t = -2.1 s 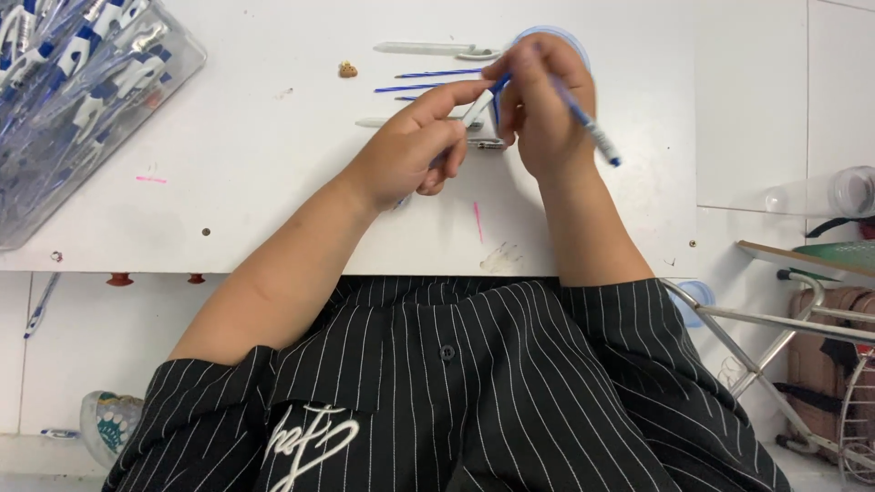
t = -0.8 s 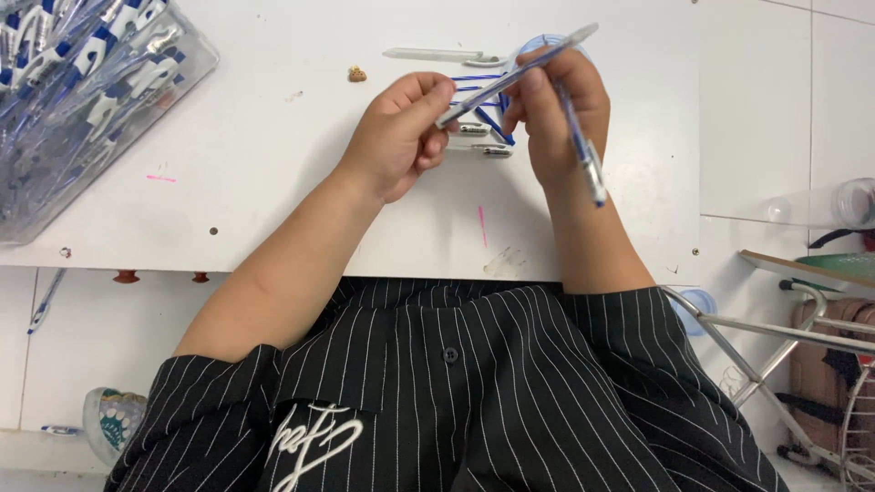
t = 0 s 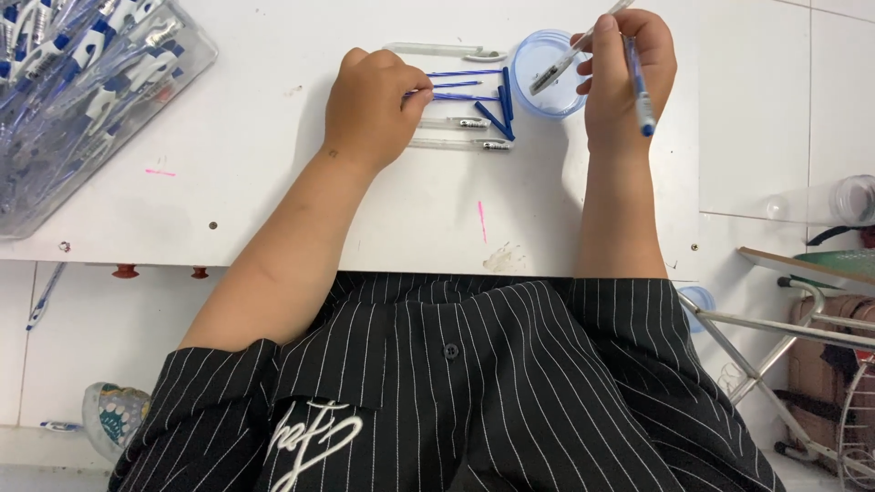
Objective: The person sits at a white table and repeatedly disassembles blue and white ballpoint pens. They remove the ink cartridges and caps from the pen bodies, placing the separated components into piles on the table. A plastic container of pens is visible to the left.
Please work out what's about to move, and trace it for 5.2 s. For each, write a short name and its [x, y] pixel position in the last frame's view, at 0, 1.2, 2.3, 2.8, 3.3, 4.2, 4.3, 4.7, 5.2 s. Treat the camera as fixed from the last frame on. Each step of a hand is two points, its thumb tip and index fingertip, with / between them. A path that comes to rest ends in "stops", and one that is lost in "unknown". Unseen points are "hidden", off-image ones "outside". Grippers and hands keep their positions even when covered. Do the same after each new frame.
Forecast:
blue and white ballpoint pen: [638, 85] [494, 160] [570, 131] [561, 125] [590, 113] [557, 134] [556, 131] [577, 134] [611, 107]
clear pen barrel with white clip: [581, 45] [444, 151] [476, 154] stops
clear pen barrel with white clip: hidden hidden [459, 31] [470, 81] [459, 124] [440, 135] [442, 132] [447, 131] [457, 147]
blue pen plunger: hidden hidden hidden [496, 20] [496, 60] [495, 52] [492, 53] [494, 52] [519, 80]
right hand: [607, 23]/[601, 32] [471, 122]/[470, 129] [505, 91]/[495, 72] [492, 95]/[491, 80] [552, 62]/[512, 47] [489, 99]/[481, 83] [485, 102]/[484, 92] [540, 63]/[511, 61] [546, 58]/[547, 50]

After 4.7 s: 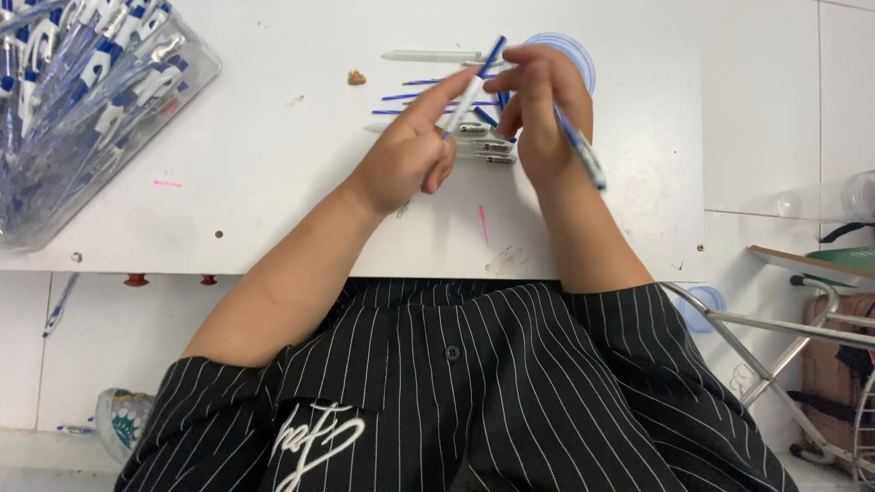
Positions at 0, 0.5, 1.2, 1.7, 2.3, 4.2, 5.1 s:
blue and white ballpoint pen: [574, 137] [609, 109] [535, 125] [560, 161] [675, 109] [467, 181] [502, 178]
clear pen barrel with white clip: [446, 137] [459, 152] [436, 122] [486, 90] [602, 52] [430, 176] [467, 184]
blue pen plunger: [491, 57] [517, 84] [503, 108] hidden hidden hidden hidden
blue ink refill: hidden hidden hidden hidden [486, 108] [423, 108] [423, 108]
left hand: [437, 150]/[478, 67] [449, 169]/[503, 91] [429, 113]/[433, 63] [428, 77]/[427, 88] [458, 129]/[474, 127] unknown
right hand: [535, 68]/[508, 66] [543, 62]/[544, 54] [500, 89]/[514, 67] [501, 105]/[489, 91] [666, 21]/[611, 30] [447, 145]/[445, 144] [458, 136]/[459, 113]

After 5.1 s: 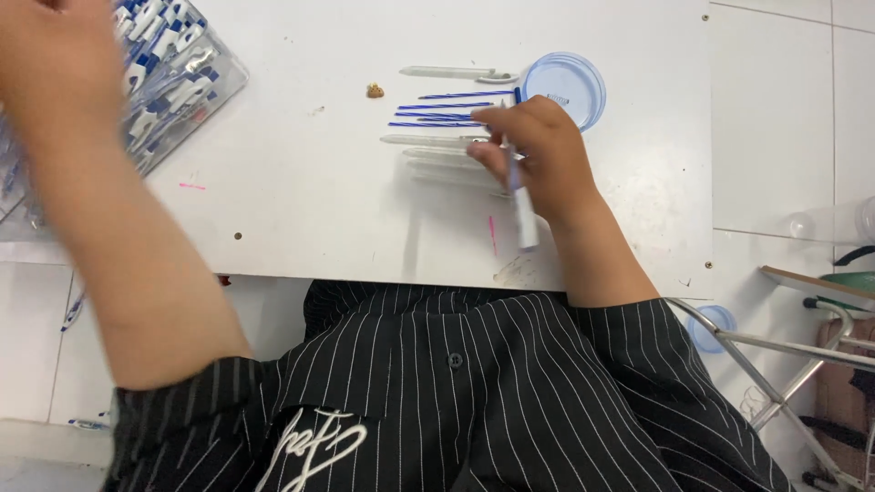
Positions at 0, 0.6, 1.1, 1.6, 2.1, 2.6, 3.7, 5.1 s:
blue and white ballpoint pen: [515, 184] [568, 141] [572, 146] [610, 119] [578, 135] [591, 147] [493, 182] [686, 105]
clear pen barrel with white clip: hidden [482, 104] [479, 115] [463, 160] [462, 153] [467, 150] [455, 119] [627, 62]
blue pen plunger: hidden [493, 41] [495, 50] [520, 101] [509, 70] [505, 66] hidden hidden
right hand: [475, 143]/[476, 121] [506, 115]/[510, 107] [508, 111]/[504, 106] [536, 85]/[519, 89] [535, 96]/[495, 82] [547, 84]/[524, 69] [464, 145]/[461, 122] [660, 36]/[625, 54]

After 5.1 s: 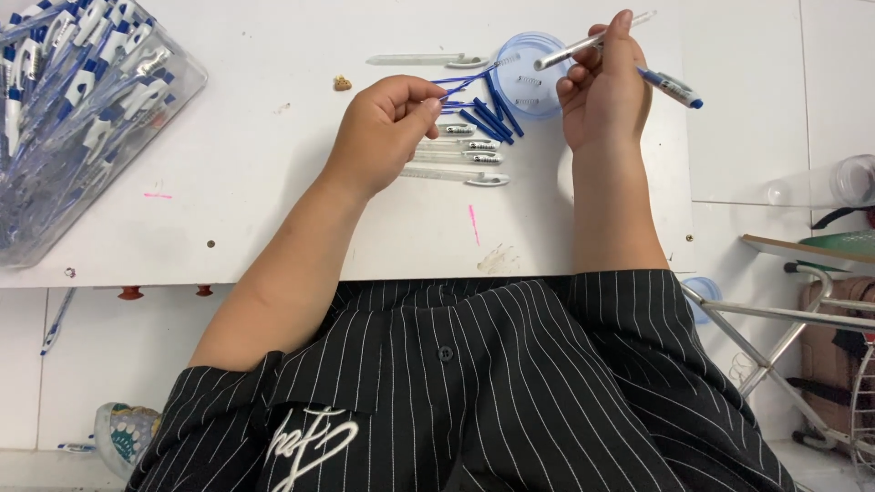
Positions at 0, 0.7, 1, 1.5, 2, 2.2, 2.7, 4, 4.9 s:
blue and white ballpoint pen: [659, 82] [656, 80] [585, 106] [452, 227] [452, 195] [449, 194] [475, 178] [574, 113] [548, 125]
clear pen barrel with white clip: [595, 41] [602, 35] [533, 57] [409, 187] [449, 183] stops
blue ink refill: [468, 81] [433, 92] [413, 104] [416, 109] hidden hidden hidden hidden hidden
left hand: [435, 106]/[448, 100] [430, 87]/[438, 90] [401, 104]/[407, 106] [365, 80]/[365, 71] [76, 18]/[40, 6] [53, 52]/[40, 58] [192, 7]/[216, 28] [438, 137]/[464, 77] [423, 136]/[459, 74]
right hand: [628, 12]/[595, 32] [640, 0]/[609, 26] [543, 34]/[534, 54] [409, 194]/[414, 177] [423, 161]/[420, 154] [426, 155]/[423, 162] [433, 151]/[425, 110] [503, 77]/[485, 63] [483, 96]/[462, 70]

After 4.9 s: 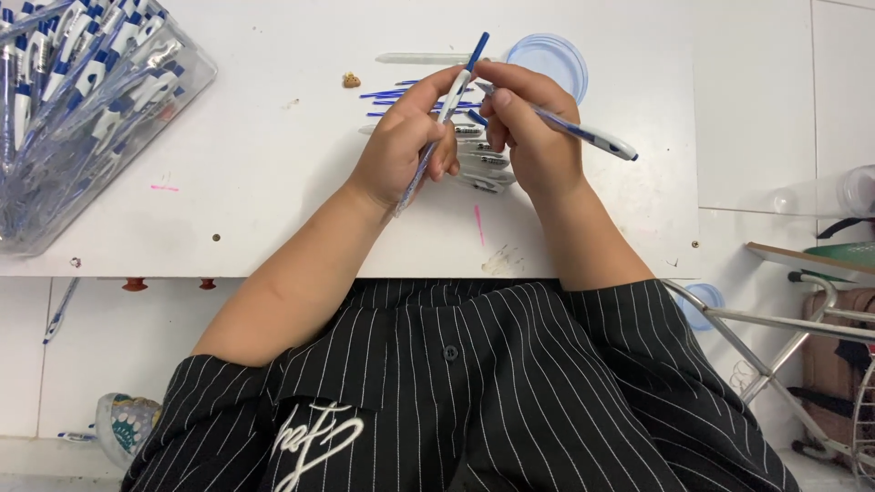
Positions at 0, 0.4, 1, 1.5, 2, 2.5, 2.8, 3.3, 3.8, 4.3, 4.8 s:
blue and white ballpoint pen: [563, 126] [566, 121] [529, 157] [613, 99] [618, 103] [500, 142] [484, 177] [633, 109] [668, 93] [582, 99] [455, 189]
clear pen barrel with white clip: [435, 137] [441, 141] [444, 138] [458, 157] [460, 160] [422, 125] [434, 106] [570, 54] [601, 46] [577, 50] [421, 166]
blue pen plunger: [477, 52] [484, 55] [478, 51] [516, 86] [542, 89] hidden hidden hidden hidden hidden hidden
blue ink refill: hidden hidden hidden hidden hidden hidden hidden [483, 117] [491, 97] [430, 96] hidden
left hand: [438, 133]/[476, 72] [445, 137]/[481, 74] [443, 140]/[467, 69] [457, 164]/[500, 101] [458, 162]/[500, 101] [410, 73]/[417, 65] [414, 70]/[415, 80] [466, 120]/[482, 119] [460, 112]/[469, 109] [404, 85]/[415, 93] [361, 63]/[368, 55]
right hand: [499, 94]/[479, 68] [503, 99]/[485, 68] [478, 110]/[463, 91] [553, 43]/[546, 59] [556, 46]/[563, 40] [469, 113]/[485, 88] [450, 132]/[447, 109] [600, 31]/[574, 47] [636, 21]/[604, 40] [583, 31]/[585, 61] [426, 151]/[430, 145]

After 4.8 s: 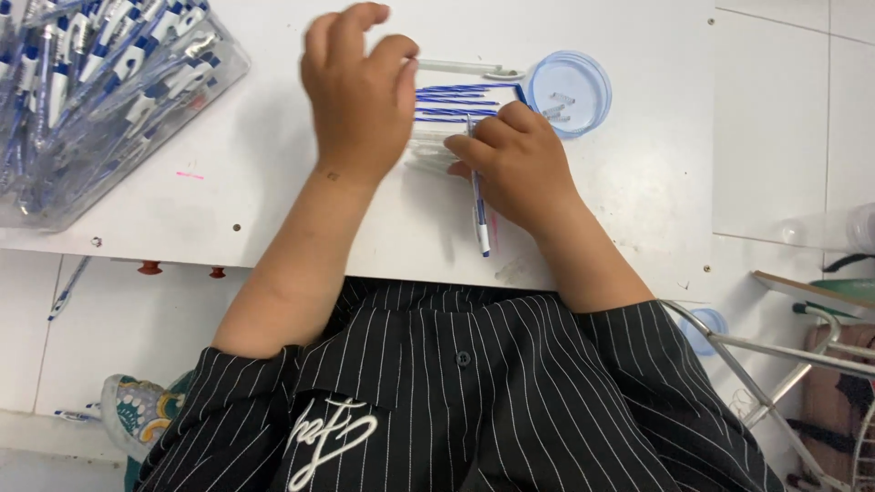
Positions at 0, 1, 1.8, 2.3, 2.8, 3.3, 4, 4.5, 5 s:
blue and white ballpoint pen: [477, 191] [504, 166] [590, 143] [580, 136] [596, 133] [635, 114] [573, 161] [675, 115] [566, 138]
clear pen barrel with white clip: hidden hidden [476, 80] [491, 103] [480, 154] [467, 153] [473, 138] [484, 162] [478, 150]
blue pen plunger: hidden hidden [494, 12] [514, 42] [532, 89] [537, 76] [513, 51] [590, 75] hidden
blue ink refill: hidden hidden hidden hidden hidden hidden hidden [544, 97] [521, 75]
left hand: [397, 61]/[405, 54] outside/[275, 2] [477, 87]/[494, 62] [489, 112]/[511, 73] [493, 147]/[527, 86] [486, 146]/[525, 94] [486, 139]/[499, 69] [497, 164]/[533, 105] [490, 148]/[513, 81]
right hand: [451, 153]/[456, 146] [493, 125]/[487, 131] [540, 107]/[526, 84] [509, 114]/[505, 100] [544, 84]/[526, 76] [594, 69]/[553, 56] [529, 113]/[507, 94] [617, 53]/[605, 52] [529, 90]/[519, 82]

